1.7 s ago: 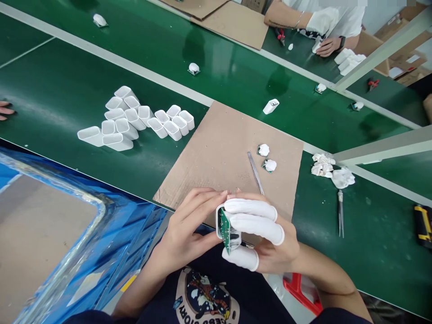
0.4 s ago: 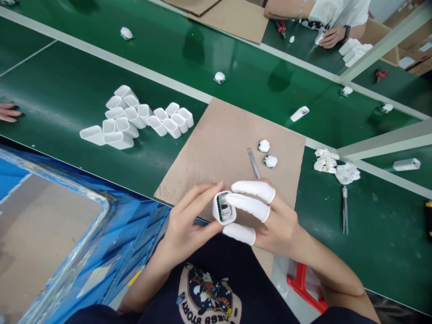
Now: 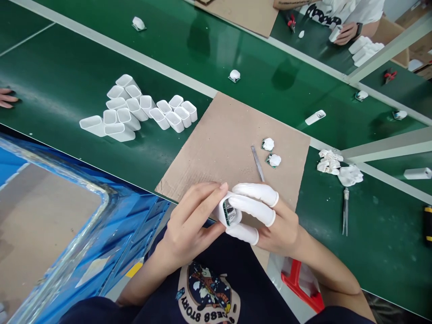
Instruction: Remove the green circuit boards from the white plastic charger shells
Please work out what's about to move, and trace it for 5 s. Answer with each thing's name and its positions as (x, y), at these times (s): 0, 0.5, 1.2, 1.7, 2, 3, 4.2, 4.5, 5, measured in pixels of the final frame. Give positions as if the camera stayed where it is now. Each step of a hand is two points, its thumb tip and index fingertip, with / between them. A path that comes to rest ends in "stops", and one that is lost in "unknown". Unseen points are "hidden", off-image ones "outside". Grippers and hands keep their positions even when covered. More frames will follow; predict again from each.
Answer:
white plastic charger shell: (229, 211) (230, 215) (248, 165) (338, 168) (426, 171) stops
white plastic charger shell: (160, 118) (160, 118) (160, 118) (160, 118) (158, 118) (204, 185) (216, 230) (216, 226) (219, 228)
green circuit board: (234, 76) (234, 76) (234, 76) (234, 76) (255, 32) (222, 178) (224, 234) (222, 227) (222, 224)
left hand: (220, 208)/(235, 186) (230, 221)/(228, 188) (218, 188)/(218, 163) (164, 132)/(162, 118) (162, 126)/(162, 122) (202, 190)/(205, 177) (219, 240)/(227, 210) (214, 233)/(224, 205) (223, 262)/(230, 208)
right hand: (231, 225)/(229, 202) (260, 203)/(262, 198) (247, 165)/(253, 141) (285, 98)/(293, 92) (267, 92)/(270, 91) (223, 181)/(223, 182) (225, 268)/(219, 258) (219, 253)/(213, 238) (216, 241)/(212, 230)

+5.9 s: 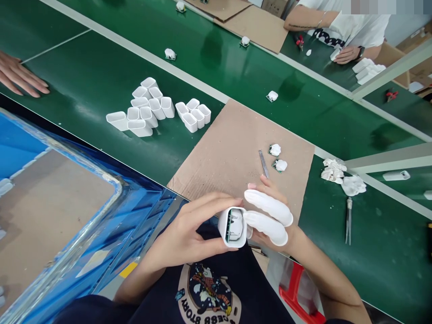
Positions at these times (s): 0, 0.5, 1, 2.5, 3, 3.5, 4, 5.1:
white plastic charger shell: (233, 227) (232, 223) (227, 214) (415, 179) stops
green circuit board: (235, 226) (237, 222) (231, 213) hidden hidden hidden hidden hidden
white plastic charger shell: (190, 122) (190, 122) (190, 122) (197, 144) (223, 191) (233, 204) (236, 208) (238, 211)
green circuit board: (272, 95) (272, 95) (272, 95) (275, 125) (242, 171) (261, 203) (276, 201) (254, 195)
left hand: (237, 244)/(245, 203) (234, 232)/(246, 199) (234, 232)/(240, 191) (200, 144)/(198, 149) (220, 197)/(232, 175) (230, 208)/(241, 181) (230, 210)/(244, 188) (243, 233)/(253, 195)
right hand: (248, 226)/(245, 203) (248, 214)/(241, 216) (245, 217)/(231, 216) (272, 128)/(272, 123) (244, 184)/(240, 168) (246, 228)/(250, 203) (243, 227)/(250, 201) (237, 216)/(240, 207)

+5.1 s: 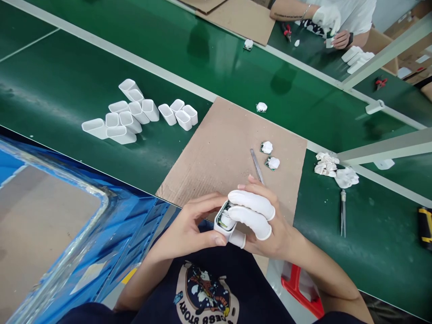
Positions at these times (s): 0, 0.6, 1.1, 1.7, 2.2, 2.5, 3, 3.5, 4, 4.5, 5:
white plastic charger shell: (225, 221) (227, 226) (228, 219) (224, 230) (207, 194) (199, 190) (201, 205) (211, 223) (214, 227) (214, 228) (214, 223)
green circuit board: (226, 220) (228, 225) (228, 219) (226, 230) (210, 193) (202, 189) (205, 203) (215, 224) (218, 227) (222, 227) (223, 223)
green circuit board: (261, 107) (261, 107) (261, 107) (261, 107) (301, 125) (228, 137) (213, 158) stops
left hand: (231, 246)/(242, 202) (233, 251)/(245, 208) (233, 252)/(242, 197) (231, 261)/(244, 208) (210, 204)/(212, 177) (208, 205)/(201, 169) (209, 219)/(203, 183) (218, 232)/(211, 199) (219, 235)/(214, 203) (216, 228)/(216, 206) (215, 217)/(216, 213)
right hand: (226, 225)/(227, 217) (224, 229)/(226, 217) (236, 222)/(239, 220) (239, 233)/(233, 234) (292, 105)/(295, 99) (229, 138)/(226, 132) (203, 226)/(202, 192) (209, 240)/(208, 217) (206, 243)/(214, 218) (221, 242)/(219, 220) (232, 211)/(222, 216)

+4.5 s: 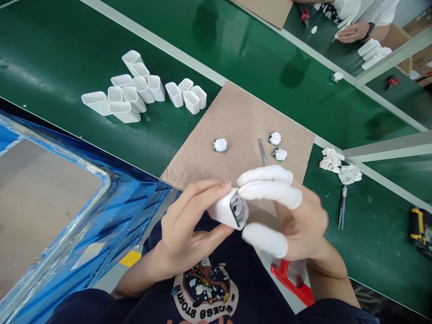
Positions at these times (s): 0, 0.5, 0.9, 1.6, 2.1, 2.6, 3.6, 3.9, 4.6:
white plastic charger shell: (229, 209) (229, 204) (234, 207) (233, 202) (235, 203) (238, 204) (215, 203) (215, 203) (212, 221)
green circuit board: (238, 209) (238, 205) (242, 209) (242, 203) (244, 204) (247, 206) (222, 203) (221, 202) (212, 221)
left hand: (228, 210)/(235, 186) (227, 200)/(234, 194) (231, 202)/(237, 193) (229, 199)/(240, 188) (231, 202)/(242, 188) (233, 204)/(244, 192) (243, 209)/(212, 197) (239, 211)/(205, 196) (213, 262)/(200, 206)
right hand: (240, 221)/(241, 199) (247, 194)/(237, 198) (248, 195)/(243, 203) (249, 191)/(239, 191) (249, 190)/(241, 198) (251, 191)/(249, 206) (220, 211)/(220, 198) (225, 212)/(220, 198) (235, 253)/(212, 196)

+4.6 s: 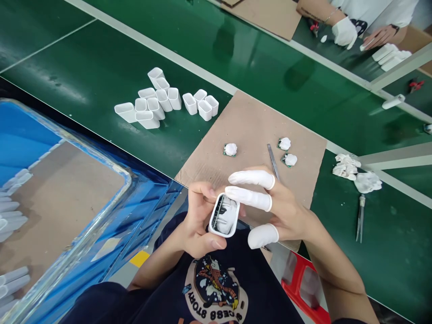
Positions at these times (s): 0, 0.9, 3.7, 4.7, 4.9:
white plastic charger shell: (224, 215) (211, 219) (190, 209) (181, 214) (185, 225)
green circuit board: (224, 215) (222, 214) (207, 204) (200, 210) (202, 221)
left hand: (225, 252)/(214, 202) (232, 237)/(211, 216) (235, 228)/(194, 203) (219, 246)/(218, 200) (232, 233)/(216, 211)
right hand: (245, 247)/(225, 192) (244, 252)/(226, 215) (287, 222)/(228, 181) (367, 184)/(292, 138) (369, 181)/(296, 137)

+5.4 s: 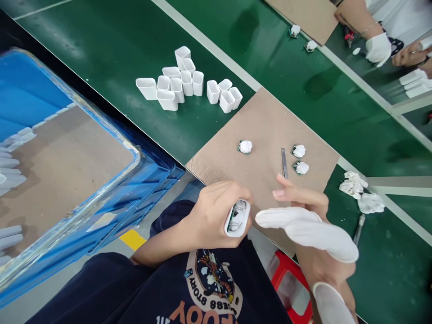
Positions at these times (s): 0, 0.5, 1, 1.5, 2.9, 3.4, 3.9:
white plastic charger shell: (237, 218) (244, 220) (254, 196) (309, 131) (392, 123) stops
green circuit board: (237, 218) (247, 221) (247, 199) hidden hidden hidden hidden
white plastic charger shell: (227, 101) (227, 101) (227, 101) (227, 101) (232, 181) (268, 209) (273, 219)
green circuit board: (298, 151) (298, 151) (298, 151) hidden (266, 169) (291, 220) (293, 231)
left hand: (246, 211)/(253, 210) (247, 221)/(252, 203) (244, 204)/(246, 176) (237, 156)/(241, 142) (230, 187)/(238, 173) (264, 209)/(289, 184) (263, 218)/(294, 189)
right hand: (297, 230)/(280, 224) (273, 231)/(259, 229) (247, 224)/(257, 181) (298, 135)/(309, 121) (271, 174)/(260, 160) (278, 239)/(312, 206) (272, 245)/(315, 221)

